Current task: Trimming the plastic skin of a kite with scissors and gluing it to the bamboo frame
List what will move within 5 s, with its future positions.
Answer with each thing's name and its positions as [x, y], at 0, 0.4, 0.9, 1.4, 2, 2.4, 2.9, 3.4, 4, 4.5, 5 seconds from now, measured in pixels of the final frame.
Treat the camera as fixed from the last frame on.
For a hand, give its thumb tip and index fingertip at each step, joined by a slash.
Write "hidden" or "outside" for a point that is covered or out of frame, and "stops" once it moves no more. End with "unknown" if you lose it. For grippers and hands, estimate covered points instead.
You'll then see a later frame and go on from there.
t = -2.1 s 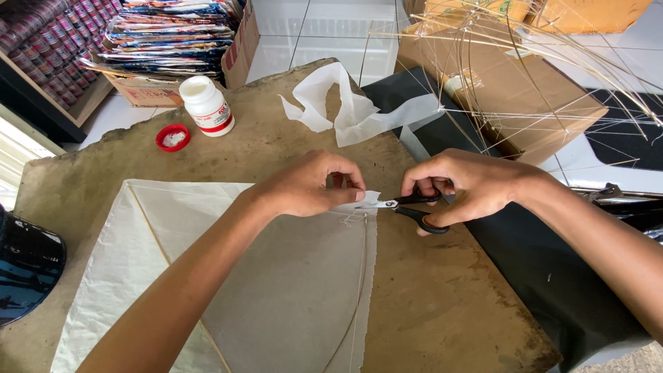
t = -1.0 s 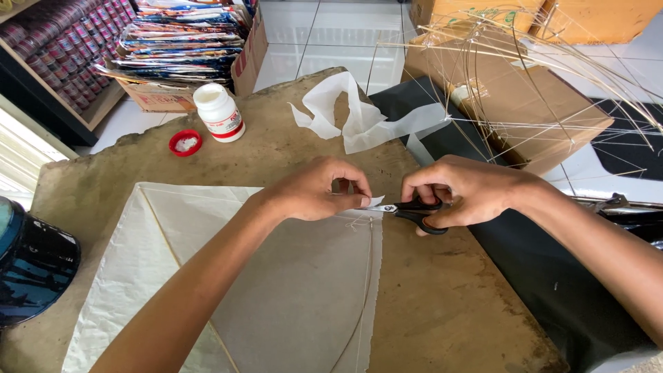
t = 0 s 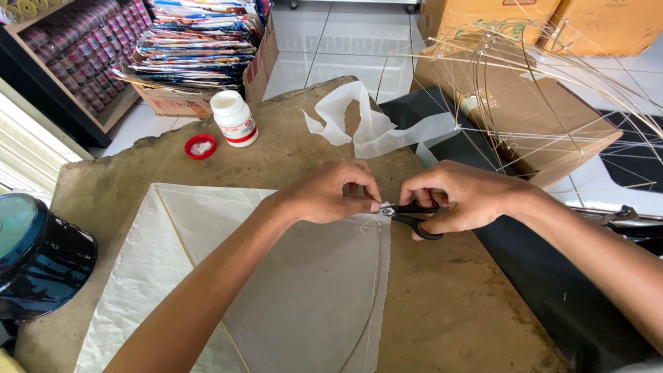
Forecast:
black-handled scissors: [404, 213] [403, 213] [398, 213] [397, 211] [388, 211] [388, 212] [385, 212] [382, 210] [377, 211] [370, 211] [369, 208]
narrow white plastic strip: [383, 205] [375, 204] [363, 203] [367, 203] [360, 205] [360, 204] [360, 205] [359, 203] [356, 204] [356, 205] [368, 199]
left hand: [375, 204]/[375, 211] [360, 203]/[362, 201] [333, 196]/[333, 198] [339, 195]/[337, 201] [338, 197]/[334, 201] [338, 197]/[337, 201] [339, 196]/[338, 201] [341, 197]/[340, 202] [343, 197]/[340, 202] [345, 198]/[342, 203] [326, 202]/[325, 200]
right hand: [416, 237]/[407, 210] [416, 232]/[408, 212] [413, 232]/[405, 211] [413, 229]/[404, 209] [399, 231]/[394, 209] [397, 232]/[394, 212] [395, 233]/[393, 213] [389, 232]/[387, 210] [383, 234]/[380, 211] [373, 231]/[373, 209] [379, 227]/[377, 209]

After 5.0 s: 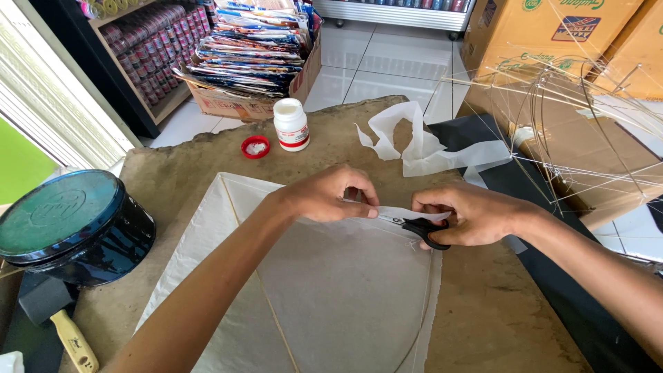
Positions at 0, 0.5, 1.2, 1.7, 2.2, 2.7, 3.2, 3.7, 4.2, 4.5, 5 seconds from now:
black-handled scissors: [414, 225] [407, 224] [404, 223] [397, 222] [393, 221] [397, 220] [394, 219] [389, 219] [384, 219] [382, 218] [378, 218]
narrow white plastic strip: [418, 216] [417, 218] [406, 214] [400, 211] [395, 212] [398, 212] [396, 210] [395, 209] [393, 208] [422, 239] [427, 243]
left hand: [378, 213]/[374, 211] [375, 209]/[374, 212] [377, 207]/[377, 211] [379, 209]/[377, 212] [372, 206]/[373, 203] [313, 193]/[317, 195] [314, 192]/[320, 195] [316, 195]/[323, 198] stops
right hand: [423, 244]/[422, 226] [413, 248]/[415, 224] [410, 243]/[413, 226] [401, 242]/[412, 222] [398, 239]/[401, 225] [405, 239]/[408, 226] [403, 238]/[406, 222] [398, 236]/[399, 222] [390, 239]/[395, 223] [386, 241]/[392, 222] [384, 240]/[389, 221]

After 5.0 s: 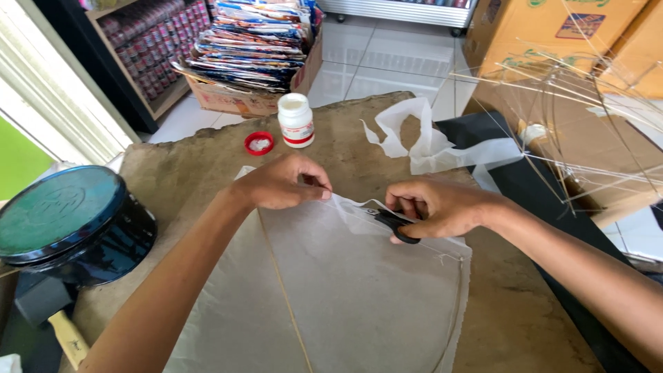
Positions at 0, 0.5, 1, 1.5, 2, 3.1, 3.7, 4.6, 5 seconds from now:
black-handled scissors: [386, 218] [385, 217] [381, 216] [376, 216] [374, 216] [370, 214] [368, 213] [364, 213] [360, 213]
narrow white plastic strip: [437, 243] [436, 242] [434, 243] [427, 243] [423, 246] stops
left hand: [325, 196]/[333, 198] [326, 196]/[334, 198] [328, 197]/[333, 200] [315, 194]/[322, 198] [315, 195]/[320, 198] [320, 197]/[325, 199] [298, 189]/[305, 194] [304, 191]/[310, 195] [304, 191]/[311, 194]
right hand: [393, 240]/[397, 221] [394, 238]/[397, 220] [391, 237]/[392, 221] [384, 237]/[387, 221] [380, 236]/[389, 219] [375, 236]/[379, 221] [375, 233]/[379, 219] [371, 233]/[374, 218] [368, 233]/[372, 217]

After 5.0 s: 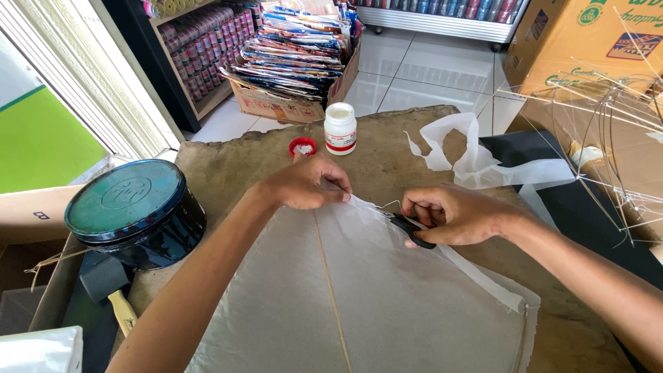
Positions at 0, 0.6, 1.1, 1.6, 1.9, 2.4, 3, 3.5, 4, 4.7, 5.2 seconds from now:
black-handled scissors: [402, 223] [398, 221] [398, 221] [394, 219] [395, 219] [394, 218] [394, 218] [394, 217] [396, 216] [393, 215] [391, 213]
left hand: [347, 197]/[353, 200] [349, 198]/[353, 200] [341, 192]/[343, 197] [342, 194]/[345, 197] [342, 194]/[347, 197] [344, 194]/[349, 198] [341, 189]/[345, 187] [335, 188]/[340, 187] [329, 186]/[337, 182] [325, 187]/[334, 181] [322, 186]/[332, 179]
right hand: [409, 244]/[413, 228] [405, 243]/[407, 228] [405, 242]/[407, 226] [400, 241]/[403, 222] [401, 242]/[408, 225] [401, 239]/[409, 224] [399, 238]/[408, 225] [397, 239]/[408, 226] [400, 237]/[410, 224] [399, 236]/[403, 224] [394, 236]/[399, 224]

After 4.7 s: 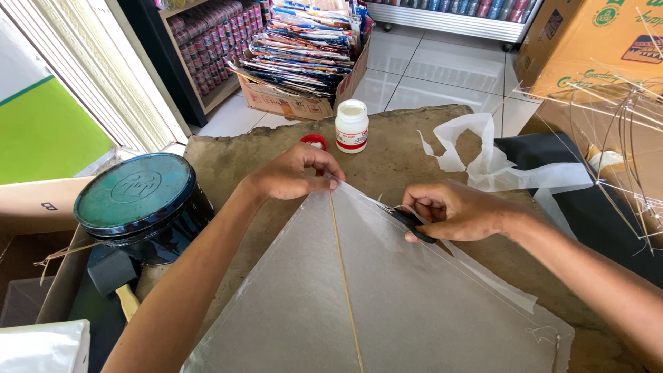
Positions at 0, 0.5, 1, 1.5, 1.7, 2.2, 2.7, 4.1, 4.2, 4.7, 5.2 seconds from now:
black-handled scissors: [404, 217] [402, 215] [399, 215] [393, 211] [395, 211] [391, 211] [392, 208] [392, 207] stops
narrow white plastic strip: [470, 263] [469, 263] [470, 261] [464, 259] [462, 260] [458, 258] [455, 257] [454, 256] stops
left hand: [335, 186]/[344, 181] [332, 186]/[342, 178] [335, 186]/[345, 178] [333, 187]/[345, 175] [332, 187]/[344, 174] [331, 187]/[344, 171] [330, 187]/[343, 170] [335, 186]/[347, 166] [335, 188]/[348, 167] [337, 188]/[346, 161] [339, 188]/[346, 158]
right hand: [409, 238]/[414, 226] [405, 239]/[409, 226] [404, 237]/[407, 225] [396, 234]/[399, 222] [399, 234]/[402, 221] [394, 232]/[397, 222] [392, 228]/[401, 219] [392, 227]/[397, 217] [391, 227]/[396, 218] stops

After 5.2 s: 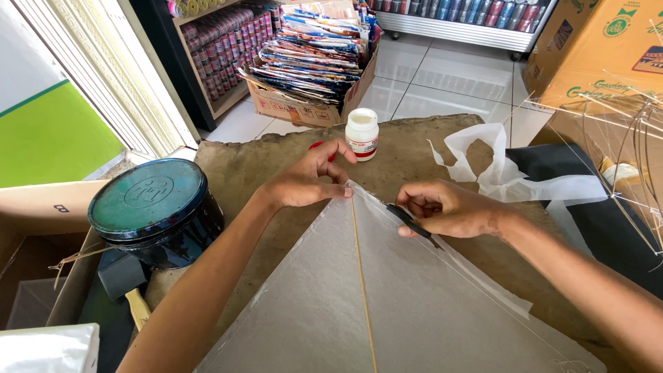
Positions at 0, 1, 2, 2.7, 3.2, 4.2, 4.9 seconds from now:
black-handled scissors: [399, 212] [396, 210] [395, 207] [391, 203] [409, 186] [488, 208] [508, 206]
narrow white plastic strip: [463, 264] [459, 258] [453, 252] [450, 249] [454, 242] [480, 252] [497, 253]
left hand: [350, 196]/[357, 166] [355, 199]/[356, 162] [359, 202]/[356, 161] [361, 202]/[357, 161] [352, 201]/[353, 169] [330, 199]/[328, 192] [337, 218]/[334, 184]
right hand: [398, 233]/[404, 223] [395, 228]/[399, 219] [393, 227]/[396, 217] [389, 222]/[391, 213] [408, 207]/[413, 197] [501, 226]/[496, 208] [533, 212]/[521, 188]

